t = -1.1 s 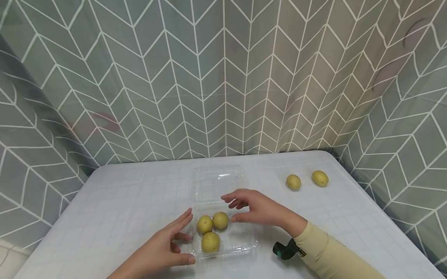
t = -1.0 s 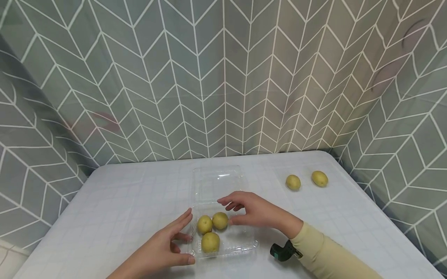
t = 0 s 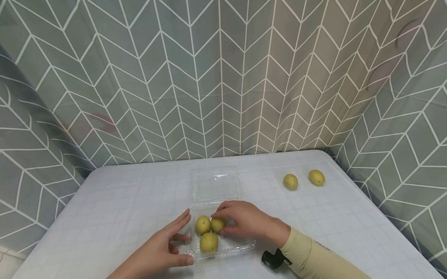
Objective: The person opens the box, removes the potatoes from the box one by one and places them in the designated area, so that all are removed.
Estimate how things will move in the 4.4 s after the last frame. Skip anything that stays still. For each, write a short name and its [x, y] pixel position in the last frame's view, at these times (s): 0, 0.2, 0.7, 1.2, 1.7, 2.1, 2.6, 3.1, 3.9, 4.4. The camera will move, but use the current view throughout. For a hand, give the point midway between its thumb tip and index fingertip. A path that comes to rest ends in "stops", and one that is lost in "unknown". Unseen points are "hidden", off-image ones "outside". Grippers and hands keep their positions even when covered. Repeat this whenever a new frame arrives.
small yellow potato: [218, 224] [218, 224] [218, 223] [221, 216] [237, 200] [249, 197] [258, 198] [265, 200] [278, 205] [281, 207]
right hand: [215, 229] [215, 229] [214, 227] [216, 220] [233, 204] [246, 201] [255, 201] [263, 203] [275, 209] [279, 211]

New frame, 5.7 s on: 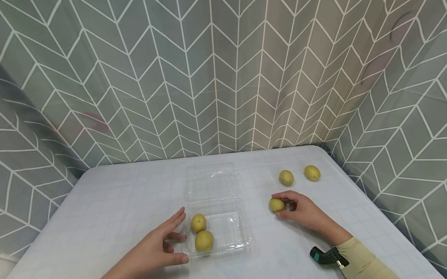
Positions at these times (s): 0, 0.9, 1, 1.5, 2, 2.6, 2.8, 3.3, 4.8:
right hand: [274, 208] [276, 196] [274, 196] [254, 197] [233, 204] [211, 214] [206, 216] [195, 221] [189, 226]

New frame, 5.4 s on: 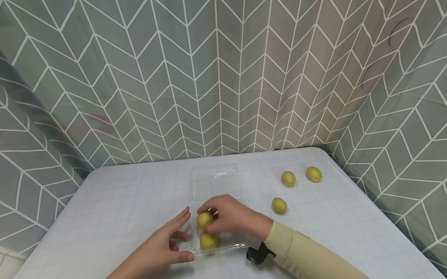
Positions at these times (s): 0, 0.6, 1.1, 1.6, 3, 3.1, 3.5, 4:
small yellow potato: [205, 220] [218, 211] [232, 204] [259, 195] [294, 192] [297, 192] [304, 194] [307, 197]
right hand: [198, 224] [211, 213] [227, 206] [253, 196] [291, 192] [292, 192] [301, 193] [304, 196]

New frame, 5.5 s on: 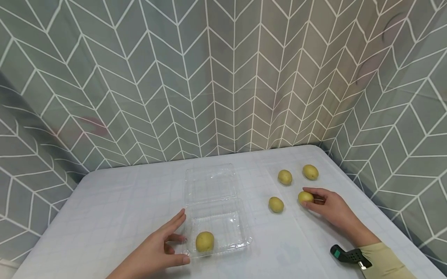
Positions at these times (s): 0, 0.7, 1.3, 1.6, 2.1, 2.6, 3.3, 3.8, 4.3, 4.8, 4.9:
right hand: [303, 197] [305, 196] [306, 195] [307, 193] [304, 183] [278, 181] [249, 189] [229, 197] [211, 208] [198, 224] [197, 226]

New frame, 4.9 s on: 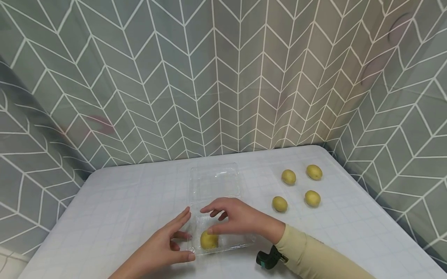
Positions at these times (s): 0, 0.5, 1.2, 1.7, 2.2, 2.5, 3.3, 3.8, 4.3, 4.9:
small yellow potato: [209, 240] [209, 240] [206, 239] [205, 237] [205, 229] [211, 220] [234, 203] [253, 196] [269, 192] [285, 189]
right hand: [202, 224] [202, 241] [199, 245] [197, 245] [199, 237] [205, 226] [230, 207] [249, 199] [266, 195] [283, 191]

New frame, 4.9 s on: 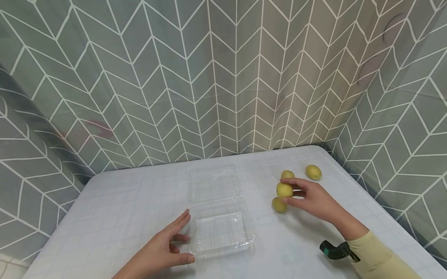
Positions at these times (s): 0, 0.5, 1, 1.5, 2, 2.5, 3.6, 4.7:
small yellow potato: [284, 190] [299, 187] [316, 185] [329, 186] [335, 188] [338, 191] [335, 195] [333, 193]
right hand: [282, 192] [297, 188] [315, 186] [329, 186] [334, 187] [337, 192] stops

